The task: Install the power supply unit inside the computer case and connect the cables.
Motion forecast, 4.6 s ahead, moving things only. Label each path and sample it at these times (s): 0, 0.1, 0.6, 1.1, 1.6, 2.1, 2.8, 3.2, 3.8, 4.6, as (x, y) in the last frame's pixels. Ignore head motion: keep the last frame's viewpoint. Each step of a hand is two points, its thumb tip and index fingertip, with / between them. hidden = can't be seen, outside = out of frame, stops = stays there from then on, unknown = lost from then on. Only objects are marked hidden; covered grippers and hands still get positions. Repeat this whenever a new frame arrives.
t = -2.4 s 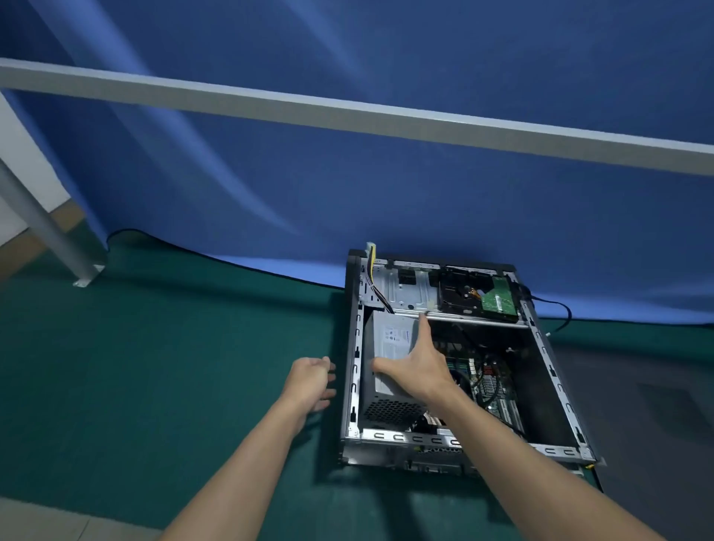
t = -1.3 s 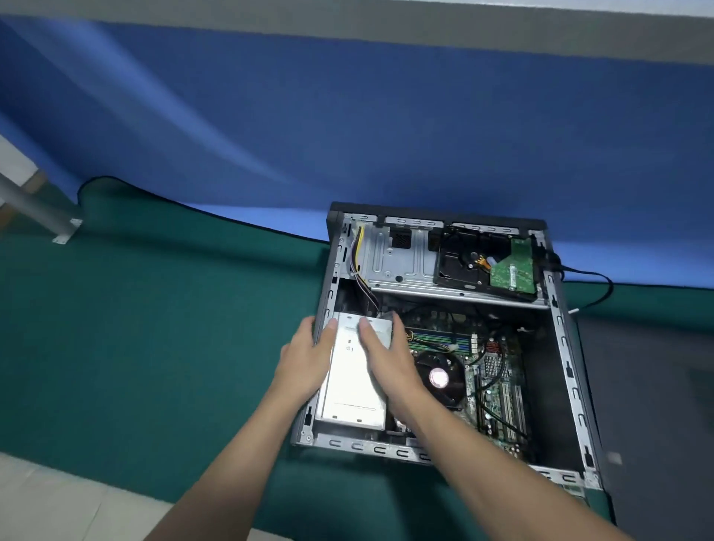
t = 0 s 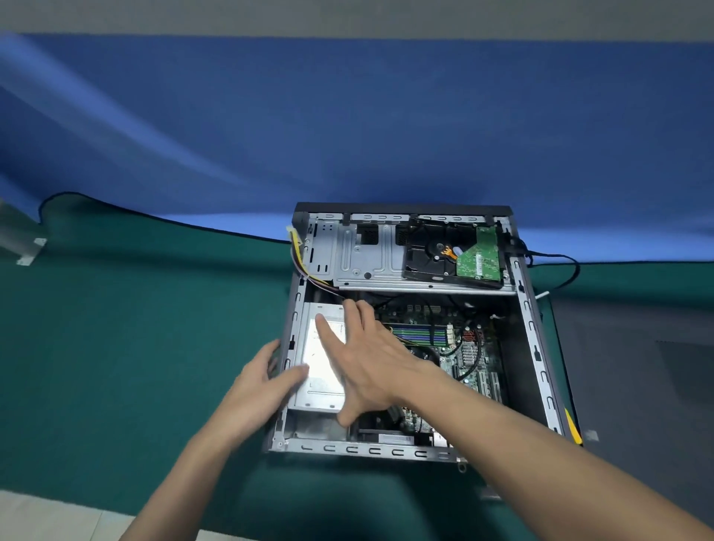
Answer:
silver power supply unit: (326, 357) (321, 361) (325, 365) (324, 369) (322, 369) (325, 364) (306, 373) (321, 367) (310, 389) (307, 396)
left hand: (307, 366)/(291, 336) (298, 411)/(293, 361) (281, 416)/(281, 389) (303, 433)/(299, 391) (293, 435)/(302, 408) (292, 407)/(301, 398) (279, 425)/(278, 417) (275, 423)/(278, 415) (297, 335)/(295, 344) (297, 331)/(298, 347)
right hand: (333, 421)/(317, 309) (325, 420)/(317, 311) (319, 330)/(345, 314) (308, 328)/(342, 312) (307, 332)/(338, 310) (310, 331)/(337, 310) (324, 419)/(304, 316) (314, 334)/(339, 316) (320, 324)/(333, 337) (314, 312)/(324, 347)

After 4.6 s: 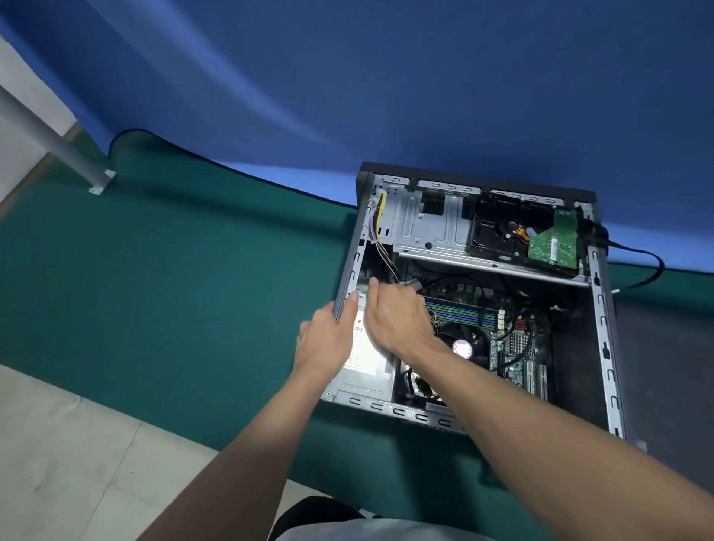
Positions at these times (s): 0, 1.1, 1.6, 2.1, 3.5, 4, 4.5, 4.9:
silver power supply unit: (366, 351) (384, 381) stops
multicolored main power cable with white connector: (377, 238) (380, 235) (488, 303) (477, 303) hidden hidden hidden (483, 284)
left hand: (352, 290)/(347, 308) (356, 292)/(326, 291) (466, 322)/(470, 279) (476, 307)/(456, 266) unknown
right hand: (371, 275)/(376, 311) (370, 205)/(386, 203) (465, 313)/(474, 298) (476, 304)/(495, 291) (459, 335)/(468, 334) stops

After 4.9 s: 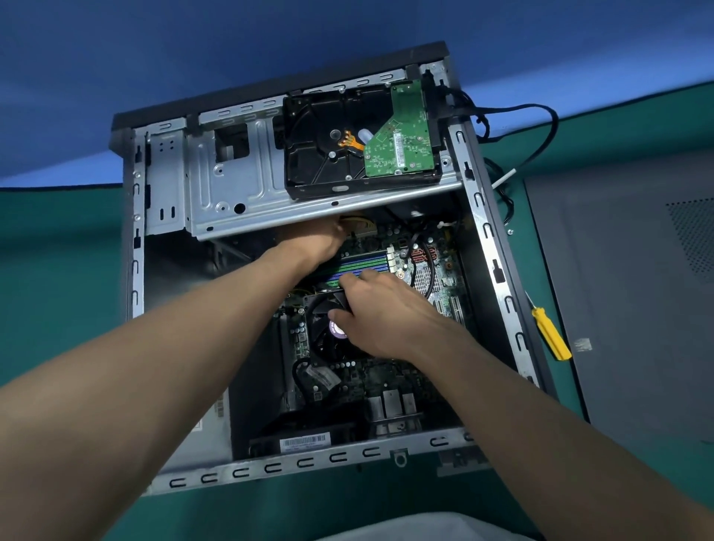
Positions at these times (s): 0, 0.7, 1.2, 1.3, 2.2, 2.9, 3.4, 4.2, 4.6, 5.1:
multicolored main power cable with white connector: (355, 223) (364, 223) (363, 226) (363, 226) (362, 230) (262, 247) stops
left hand: (335, 223)/(340, 228) (354, 230)/(350, 225) unknown
right hand: (330, 310)/(347, 296) (344, 304)/(359, 284) (440, 201)/(483, 154) (428, 201)/(472, 151) (420, 211)/(465, 144) (321, 307)/(322, 288) (287, 271)/(283, 262) (259, 302)/(263, 283) (247, 293)/(238, 294) (313, 310)/(292, 301)

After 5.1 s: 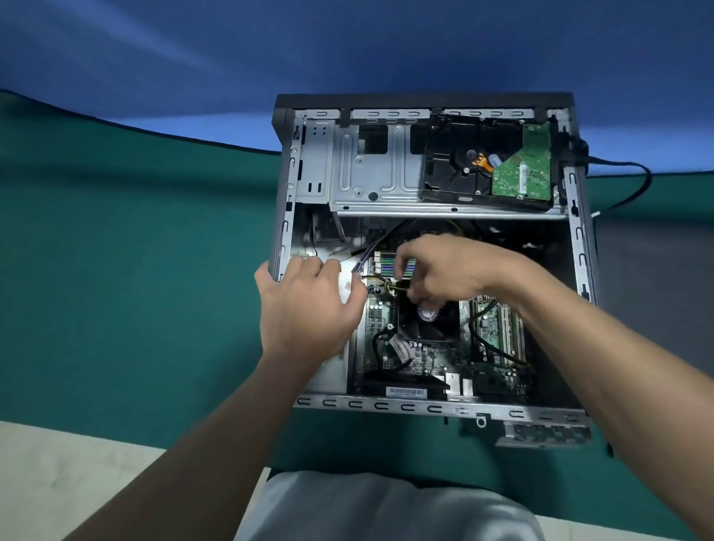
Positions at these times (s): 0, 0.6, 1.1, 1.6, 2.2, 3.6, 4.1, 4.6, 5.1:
thin yellow and black power cable: (388, 284) (373, 310) (376, 314) (372, 291) hidden (373, 299) (371, 297) (369, 303) (371, 297)
right hand: (418, 293)/(398, 281) (410, 343)/(394, 350) (387, 347)/(389, 351) (381, 351)/(387, 340) (368, 348)/(373, 356) (386, 343)/(390, 355) (380, 336)/(370, 336) (384, 341)/(400, 343) (392, 340)/(398, 347)

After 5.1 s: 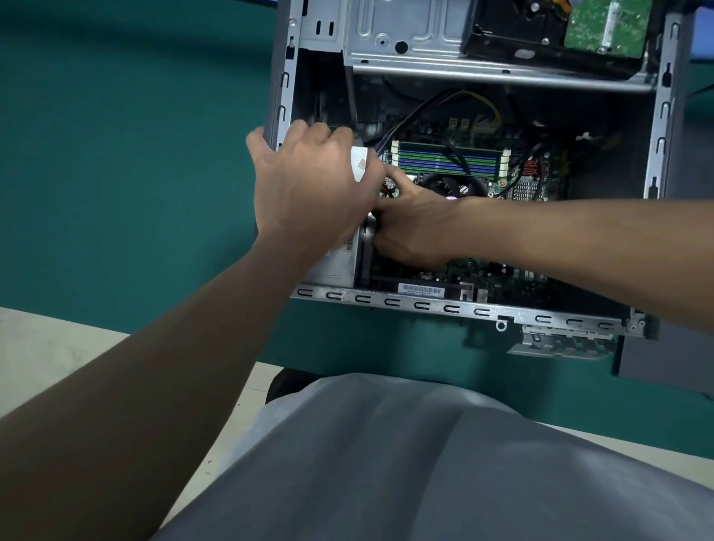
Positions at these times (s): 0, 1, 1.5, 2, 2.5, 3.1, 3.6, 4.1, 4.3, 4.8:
right hand: (405, 243)/(412, 249) (385, 244)/(407, 250) (391, 255)/(402, 254) (398, 239)/(406, 248) (391, 245)/(409, 253) (401, 249)/(405, 251) (399, 248)/(404, 251) (405, 240)/(418, 245) (400, 242)/(410, 245) (393, 244)/(404, 250)

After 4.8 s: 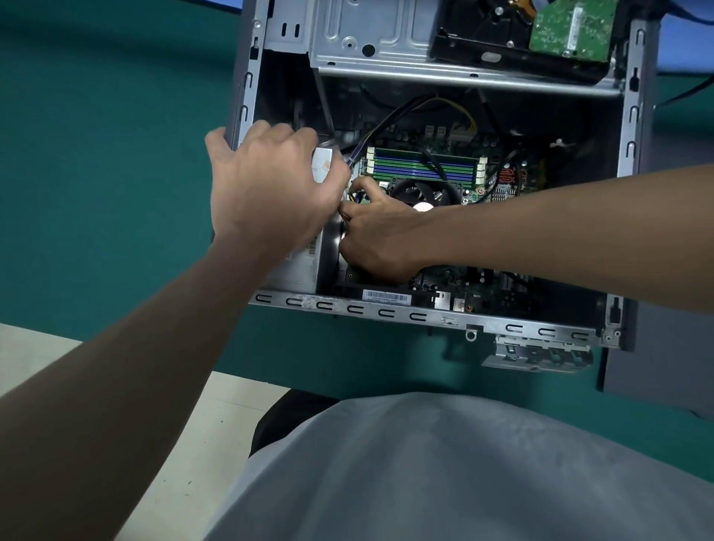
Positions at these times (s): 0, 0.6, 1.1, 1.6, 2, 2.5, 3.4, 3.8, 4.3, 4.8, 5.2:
black hard drive with green circuit board: (524, 29) (524, 29) (524, 29) (519, 8) outside (485, 65) (542, 192) (522, 159) (529, 157) (533, 138) (518, 37)
left hand: (329, 149)/(299, 173) (331, 151)/(304, 174) (329, 152)/(310, 163) (333, 153)/(316, 126) (336, 146)/(320, 169) (487, 79)/(487, 99) (543, 169)/(560, 172) (568, 160)/(525, 158) (580, 131)/(470, 116) (596, 90)/(499, 115) (535, 131)/(530, 129)
right hand: (367, 251)/(376, 256) (358, 248)/(363, 253) (360, 251)/(350, 259) (498, 85)/outside (515, 48)/outside (439, 114)/(550, 78) (606, 167)/(606, 198) (562, 170)/(610, 168) (559, 244)/(614, 147) (572, 216)/(613, 126) (625, 108)/(633, 78)

